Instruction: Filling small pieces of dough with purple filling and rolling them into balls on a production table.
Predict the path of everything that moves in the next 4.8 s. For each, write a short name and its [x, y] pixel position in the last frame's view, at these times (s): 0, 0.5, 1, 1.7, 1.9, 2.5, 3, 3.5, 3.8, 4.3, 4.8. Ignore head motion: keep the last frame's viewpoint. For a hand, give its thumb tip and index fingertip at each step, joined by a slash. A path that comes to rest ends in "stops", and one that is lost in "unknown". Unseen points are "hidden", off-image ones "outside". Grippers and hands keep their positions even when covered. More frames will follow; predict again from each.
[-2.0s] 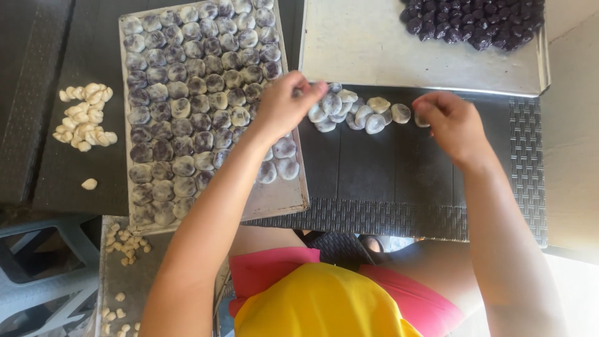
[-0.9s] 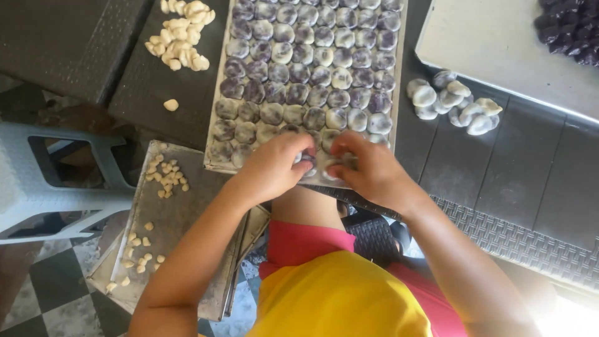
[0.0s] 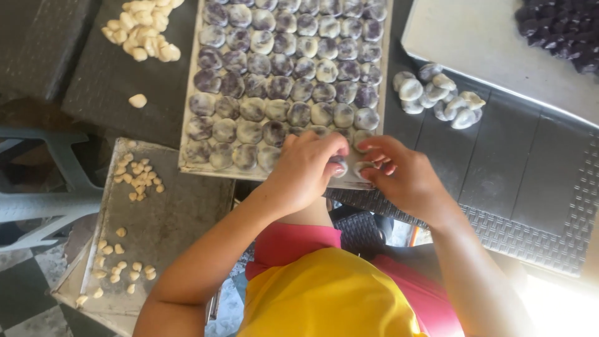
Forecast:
pair of filled dough balls: [360, 170] [341, 170] stops
filled dough ball: [332, 167] [305, 166] stops
left hand: [337, 171]/[343, 154] [308, 185]/[314, 147] [330, 222]/[323, 165] [344, 221]/[343, 160] [358, 219]/[362, 161] [349, 197]/[350, 138] [340, 181]/[333, 118] [331, 178]/[318, 104] [333, 179]/[322, 111] [281, 88]/[254, 35] [229, 110]/[217, 67]
right hand: [368, 176]/[363, 147] [333, 198]/[324, 168] [337, 203]/[330, 164] [366, 206]/[360, 169] [352, 209]/[351, 174] [363, 183]/[357, 141] [354, 171]/[351, 121] [343, 154]/[331, 101] [334, 145]/[332, 89] [333, 111]/[326, 55] [290, 124]/[278, 66]

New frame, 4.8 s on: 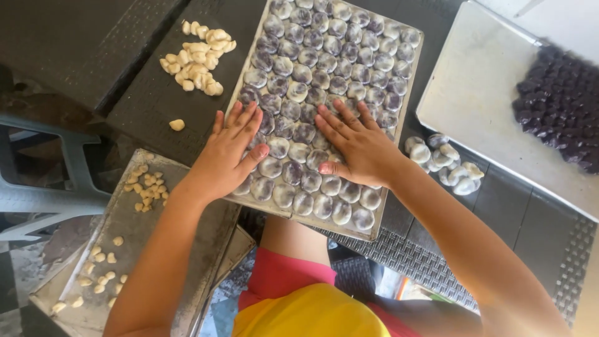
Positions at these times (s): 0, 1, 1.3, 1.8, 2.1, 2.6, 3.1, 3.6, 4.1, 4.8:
left hand: [267, 147]/[261, 109] [273, 126]/[263, 85] [297, 105]/[288, 62] [331, 89]/[323, 46] [334, 93]/[322, 46] [334, 93]/[322, 46] [335, 93]/[321, 46] [336, 91]/[322, 46] [338, 92]/[322, 48] [338, 125]/[348, 86]
right hand: [318, 168]/[315, 116] [269, 152]/[265, 96] [294, 130]/[297, 84] [356, 68]/[376, 37] [388, 86]/[403, 58] [399, 44]/[418, 20] [363, 51]/[385, 21] [329, 22]/outside [294, 4]/outside [336, 145]/[348, 95]

